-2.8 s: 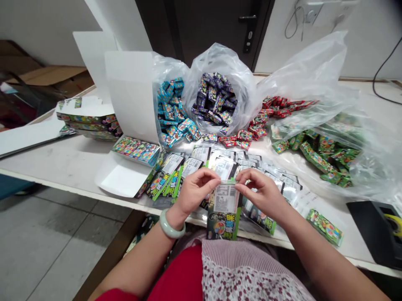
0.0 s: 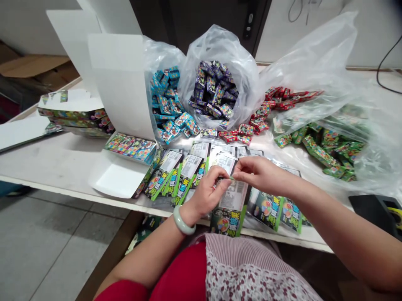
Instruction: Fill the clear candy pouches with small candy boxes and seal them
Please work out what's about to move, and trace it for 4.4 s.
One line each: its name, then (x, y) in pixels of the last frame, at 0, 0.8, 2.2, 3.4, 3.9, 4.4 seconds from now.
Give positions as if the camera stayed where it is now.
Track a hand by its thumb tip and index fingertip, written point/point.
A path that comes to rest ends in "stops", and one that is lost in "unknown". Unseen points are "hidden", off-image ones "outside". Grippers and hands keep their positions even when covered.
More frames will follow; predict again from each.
black and green candy package: (230, 207) (208, 181) (215, 168) (218, 178) (225, 170) (224, 174)
small green candy box: hidden (288, 136) (235, 167) (229, 176) (263, 168) (258, 161)
left hand: (231, 181)/(229, 181) (192, 154)/(193, 147) (233, 163)/(233, 157) (232, 179)/(229, 159) (215, 185)/(225, 156) (214, 189)/(224, 159)
right hand: (233, 176)/(237, 181) (290, 149)/(287, 146) (250, 182)/(242, 173) (240, 202)/(230, 168) (264, 181)/(262, 156) (257, 176)/(254, 151)

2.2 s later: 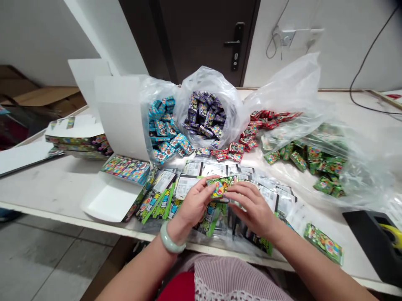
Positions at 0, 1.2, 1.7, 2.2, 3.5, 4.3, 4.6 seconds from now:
black and green candy package: (202, 189) (207, 199) (216, 190) (214, 194) (212, 195) (187, 181) (190, 181)
small green candy box: (221, 187) (216, 197) (250, 187) (245, 181) (230, 192) hidden hidden
left hand: (219, 184)/(220, 177) (219, 199)/(218, 179) (207, 205)/(215, 176) (205, 210)/(213, 179) (209, 214)/(212, 180) (186, 194)/(181, 168) (189, 195)/(185, 168)
right hand: (236, 202)/(227, 194) (228, 223)/(215, 189) (252, 200)/(247, 176) (245, 195)/(239, 171) (230, 209)/(228, 193) (246, 149)/(246, 148) (255, 159)/(252, 158)

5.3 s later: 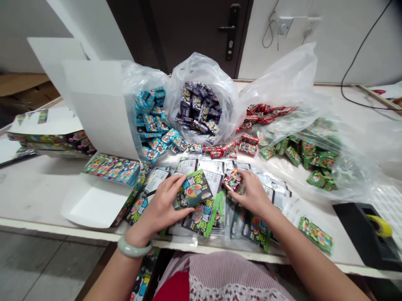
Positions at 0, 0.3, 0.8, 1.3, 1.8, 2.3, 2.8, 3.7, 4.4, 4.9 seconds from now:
black and green candy package: (193, 190) (196, 193) (193, 193) (177, 186) (174, 184) (188, 191) (175, 185) (154, 190) (179, 197) (195, 205)
small purple candy box: hidden hidden hidden hidden (209, 149) (210, 183) hidden hidden hidden hidden
small blue candy box: hidden hidden hidden hidden hidden hidden hidden (207, 153) (219, 177) (217, 200)
left hand: (191, 206)/(188, 176) (194, 211)/(193, 177) (191, 211)/(187, 176) (176, 204)/(168, 172) (176, 200)/(167, 171) (186, 207)/(181, 175) (179, 203)/(166, 172) (159, 205)/(145, 177) (181, 214)/(176, 182) (190, 226)/(190, 188)
right hand: (232, 192)/(237, 171) (236, 198)/(222, 174) (218, 202)/(206, 179) (205, 128)/(207, 125) (209, 154)/(211, 136) (211, 181)/(203, 166) (189, 182)/(186, 183) (205, 152)/(205, 147) (215, 190)/(213, 167) (219, 216)/(204, 189)

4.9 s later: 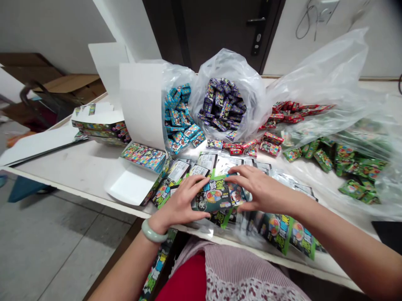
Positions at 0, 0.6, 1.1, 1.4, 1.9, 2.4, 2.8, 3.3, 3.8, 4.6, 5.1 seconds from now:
black and green candy package: (214, 195) (215, 197) (234, 226) (236, 227) (232, 231) (232, 229) (233, 227) (240, 218) (244, 218) (241, 226) (249, 230)
left hand: (208, 214)/(210, 178) (216, 198)/(210, 171) (224, 204)/(224, 190) (227, 194)/(227, 188) (230, 196)/(227, 200) (229, 199)/(227, 204) (228, 203)/(230, 193) (230, 192)/(230, 190) (234, 193)/(234, 189) (244, 200)/(240, 198) (234, 238)/(232, 220)
right hand: (236, 208)/(223, 181) (234, 188)/(233, 171) (250, 201)/(246, 195) (252, 200)/(251, 193) (242, 199)/(245, 204) (245, 207)/(245, 207) (250, 205)/(248, 205) (320, 200)/(312, 193) (341, 208)/(342, 214) (244, 194)/(251, 198) (248, 201)/(244, 202)

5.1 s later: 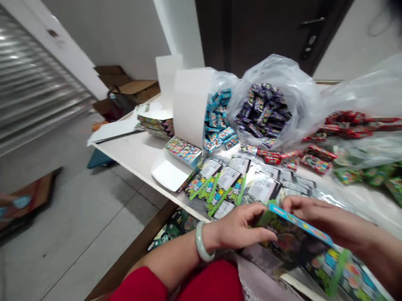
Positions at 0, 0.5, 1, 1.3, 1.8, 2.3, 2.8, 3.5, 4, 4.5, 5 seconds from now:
black and green candy package: (292, 241) (175, 149) (181, 147) hidden hidden hidden hidden hidden hidden hidden hidden
white sheet of round stickers: outside outside outside outside (398, 275) outside outside (401, 275) (384, 280) (369, 268) (364, 274)
left hand: (276, 242)/(271, 225) (176, 159)/(183, 153) (186, 152)/(188, 152) (275, 181)/(274, 177) (389, 252)/(399, 251) outside outside/(397, 223) (391, 235)/(383, 229) (374, 231)/(362, 226) (367, 232)/(362, 227) (363, 223)/(337, 225)
right hand: (291, 210)/(285, 211) (282, 229)/(274, 227) (325, 251)/(311, 244) outside outside outside outside outside outside outside outside

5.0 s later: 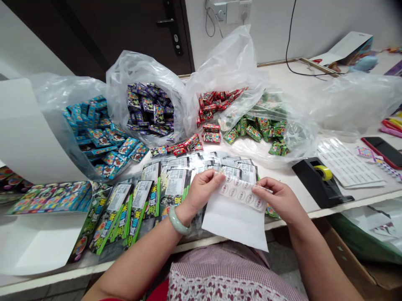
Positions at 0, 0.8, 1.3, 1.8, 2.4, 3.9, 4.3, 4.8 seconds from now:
white sheet of round stickers: (237, 211) (240, 176) (269, 187) stops
small green candy box: (271, 212) (268, 203) (297, 188) (273, 187) hidden (266, 196) stops
black and green candy package: (233, 199) (233, 199) (233, 199) (233, 199) (223, 203) (167, 212) (176, 234) (176, 242)
left hand: (225, 176)/(218, 186) (231, 162)/(226, 160) (257, 169)/(255, 169) (240, 163)/(241, 156) (212, 203)/(210, 179) (160, 189)/(158, 171) (170, 211)/(166, 183) (163, 197)/(165, 193)
right hand: (252, 189)/(256, 193) (267, 212)/(264, 197) (297, 199)/(297, 182) (276, 196)/(277, 190) (225, 175)/(226, 171) (182, 207)/(187, 201) (196, 202)/(200, 177) (193, 191)/(193, 184)

